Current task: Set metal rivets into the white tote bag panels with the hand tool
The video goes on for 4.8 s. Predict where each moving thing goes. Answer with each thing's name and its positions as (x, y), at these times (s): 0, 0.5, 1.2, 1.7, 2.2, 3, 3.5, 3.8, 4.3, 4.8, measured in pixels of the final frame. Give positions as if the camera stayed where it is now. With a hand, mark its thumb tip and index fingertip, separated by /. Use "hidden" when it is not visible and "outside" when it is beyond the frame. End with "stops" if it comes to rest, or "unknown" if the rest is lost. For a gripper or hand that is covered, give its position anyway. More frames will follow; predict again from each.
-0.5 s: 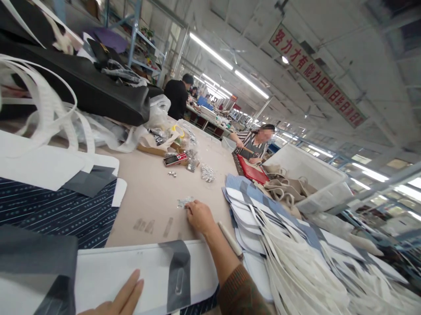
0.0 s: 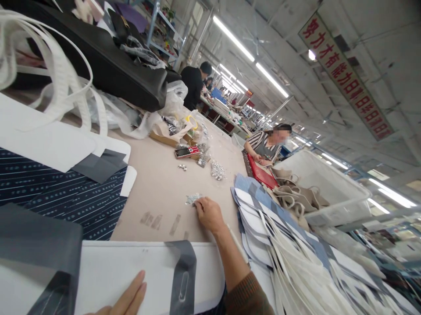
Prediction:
white and navy tote bag panel with strap: hidden (87, 293) (89, 297) (86, 301) (86, 301) (110, 308) (107, 314) (116, 312) (64, 278) (62, 278)
hand tool with cream handle: (237, 246) (237, 246) (237, 246) (237, 246) (233, 237) (175, 244) (172, 242) (176, 243) (161, 247) (127, 230)
flat silver washer: hidden (163, 234) (153, 243) (144, 251) (144, 251) (144, 251) (144, 251) (144, 251) hidden hidden
right hand: (197, 204)/(193, 206) (169, 231)/(165, 242) (152, 247)/(153, 250) (173, 230)/(169, 232) (232, 231)/(233, 233) (203, 215)/(200, 236) (187, 213)/(186, 237) (192, 216)/(188, 241) (147, 233)/(148, 261) (102, 216)/(121, 239)

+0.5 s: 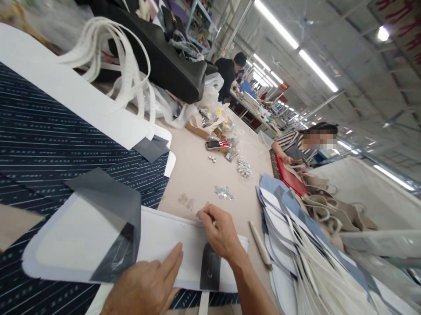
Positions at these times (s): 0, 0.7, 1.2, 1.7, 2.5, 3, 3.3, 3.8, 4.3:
white and navy tote bag panel with strap: (141, 245) (143, 248) (142, 251) (142, 251) (155, 262) (154, 265) (160, 266) (126, 229) (125, 229)
hand tool with cream handle: (260, 244) (260, 244) (260, 244) (257, 235) (205, 226) (206, 223) (209, 225) (199, 225) (176, 204)
flat silver washer: (198, 214) (189, 220) (182, 225) (182, 225) (182, 225) (182, 225) (182, 225) hidden hidden
left hand: (162, 277)/(182, 255) (171, 278)/(182, 261) unknown
right hand: (203, 213)/(199, 222) (187, 224)/(186, 226) (205, 214)/(201, 214) (258, 228)/(257, 231) (236, 206)/(228, 224) (223, 201)/(219, 222) (226, 205)/(221, 226) (190, 210)/(190, 233) (159, 188)/(171, 210)

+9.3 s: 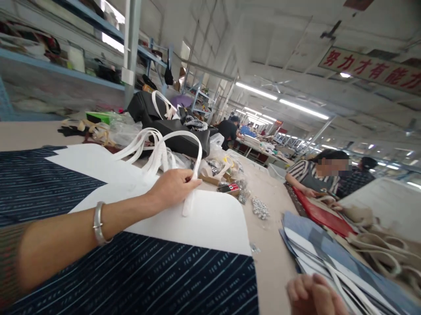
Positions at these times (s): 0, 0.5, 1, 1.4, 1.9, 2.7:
white and navy tote bag panel with strap: (145, 245) outside outside outside outside outside
left hand: (199, 181)/(188, 190) (246, 259)/(236, 265) (192, 272)/(199, 256) (186, 278)/(190, 267) (185, 309)/(187, 301) outside

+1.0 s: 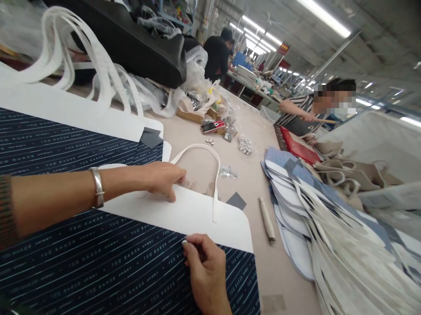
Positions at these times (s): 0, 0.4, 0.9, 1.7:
white and navy tote bag panel with strap: (135, 241) (132, 249) (120, 265) (111, 277)
small silver rivet: (184, 242) (182, 244) (164, 259) (164, 259)
left hand: (171, 198)/(179, 186) (164, 202)/(166, 194) (161, 223)/(165, 217) (168, 231)/(165, 237)
right hand: (187, 243)/(182, 245) (184, 246)/(178, 249) (171, 259)/(162, 264) (169, 258)/(169, 261)

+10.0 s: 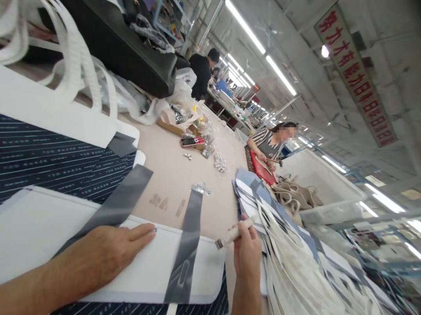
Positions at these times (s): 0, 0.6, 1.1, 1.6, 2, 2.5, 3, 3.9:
white and navy tote bag panel with strap: (112, 258) (94, 256) (91, 257) (88, 259) (85, 260) (100, 262) (123, 258) (186, 245)
hand tool with cream handle: (234, 233) (181, 230) (178, 228) (178, 229) (169, 225) (148, 200) (150, 213) (264, 271)
left hand: (122, 243)/(152, 238) (134, 246)/(152, 240) unknown
right hand: (237, 223)/(238, 218) (208, 209)/(202, 216) (205, 207)/(197, 213) (206, 208)/(195, 216) (172, 209)/(159, 224) (130, 183)/(127, 200) (145, 193)/(138, 208) (229, 268)/(234, 274)

